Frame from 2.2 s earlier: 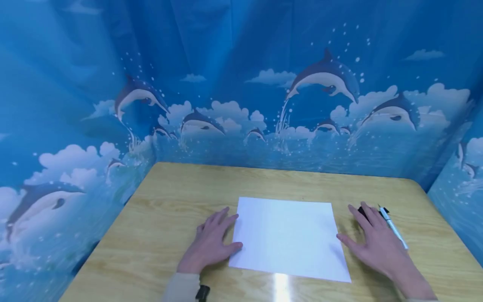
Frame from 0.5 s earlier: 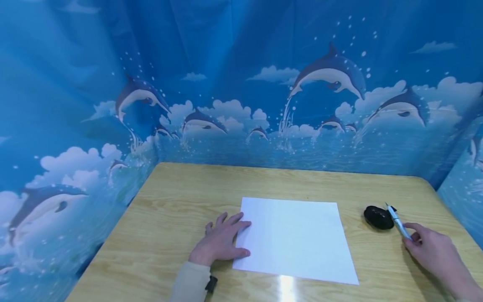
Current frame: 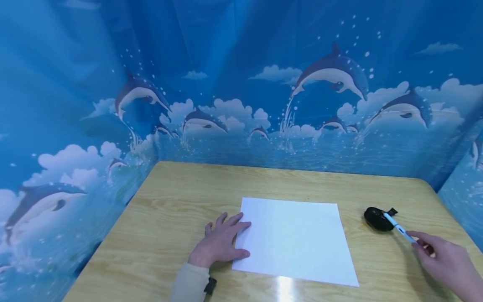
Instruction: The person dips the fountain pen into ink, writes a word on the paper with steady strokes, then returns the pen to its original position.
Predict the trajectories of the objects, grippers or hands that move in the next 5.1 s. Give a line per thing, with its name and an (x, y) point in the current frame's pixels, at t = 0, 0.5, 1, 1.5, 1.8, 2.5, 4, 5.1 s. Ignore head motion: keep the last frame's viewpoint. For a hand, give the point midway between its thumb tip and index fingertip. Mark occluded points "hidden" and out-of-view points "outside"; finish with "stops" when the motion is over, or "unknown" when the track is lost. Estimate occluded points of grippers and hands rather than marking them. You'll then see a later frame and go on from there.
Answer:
light blue fountain pen: (399, 228) (395, 231) (396, 231) (401, 227) (400, 226) (401, 223) (402, 229) (383, 233)
right hand: (411, 239) (409, 236) (409, 233) (402, 229) (401, 226) (400, 222) (391, 224) (366, 226)

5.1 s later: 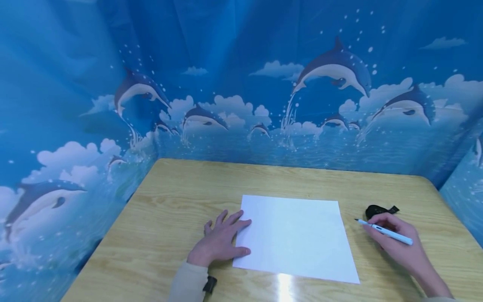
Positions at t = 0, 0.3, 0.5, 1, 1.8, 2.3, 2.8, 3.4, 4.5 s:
light blue fountain pen: (384, 231) (375, 230) (368, 229) (352, 226) (334, 222) (316, 216) (300, 211) (289, 211) (276, 209)
right hand: (367, 224) (357, 223) (350, 223) (334, 219) (317, 217) (300, 214) (285, 211) (276, 211) (263, 210)

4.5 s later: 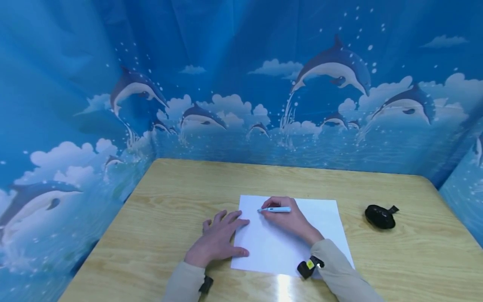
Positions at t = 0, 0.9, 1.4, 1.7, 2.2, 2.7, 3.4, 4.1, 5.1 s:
light blue fountain pen: (275, 210) (273, 210) (277, 210) (279, 211) (284, 212) (289, 212) (297, 214) (302, 214) (310, 215)
right hand: (261, 210) (259, 212) (263, 212) (265, 212) (270, 213) (275, 213) (283, 215) (288, 215) (296, 216)

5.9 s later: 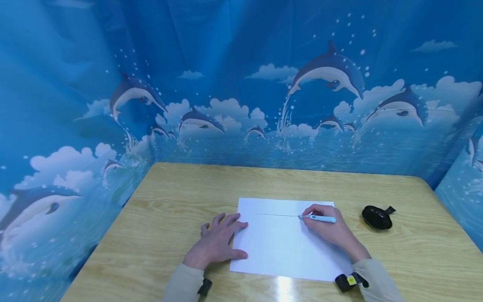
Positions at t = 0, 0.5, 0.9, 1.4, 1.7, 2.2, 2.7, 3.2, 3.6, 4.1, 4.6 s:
light blue fountain pen: (318, 217) (323, 218) (328, 218) (332, 219) (334, 219) (336, 219) (339, 217) (318, 207) (303, 205) stops
right hand: (303, 217) (308, 218) (313, 218) (316, 218) (318, 218) (320, 219) (322, 215) (303, 205) (292, 205) stops

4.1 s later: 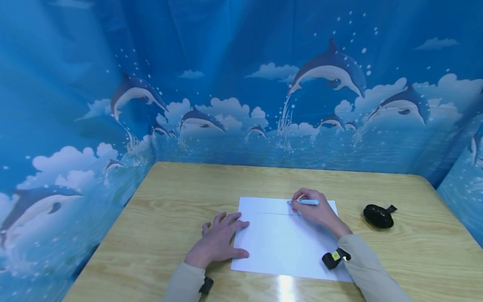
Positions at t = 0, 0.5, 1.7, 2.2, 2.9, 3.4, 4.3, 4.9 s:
light blue fountain pen: (303, 201) (303, 203) (303, 207) (303, 211) (302, 215) (302, 217) (301, 218) (300, 222)
right hand: (292, 202) (291, 203) (291, 210) (291, 213) (290, 217) (288, 220) (288, 222) (287, 227)

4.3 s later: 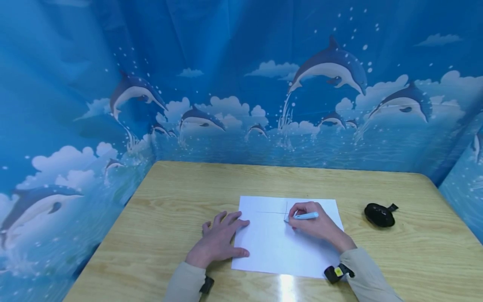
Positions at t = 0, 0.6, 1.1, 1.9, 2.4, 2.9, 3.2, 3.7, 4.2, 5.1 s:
light blue fountain pen: (302, 217) (300, 221) (299, 224) (296, 229) (294, 233) (291, 235) (288, 238) (286, 241) (305, 222) (304, 218)
right hand: (288, 221) (287, 226) (285, 230) (281, 236) (278, 240) (275, 244) (273, 247) (271, 249) (289, 221) (290, 217)

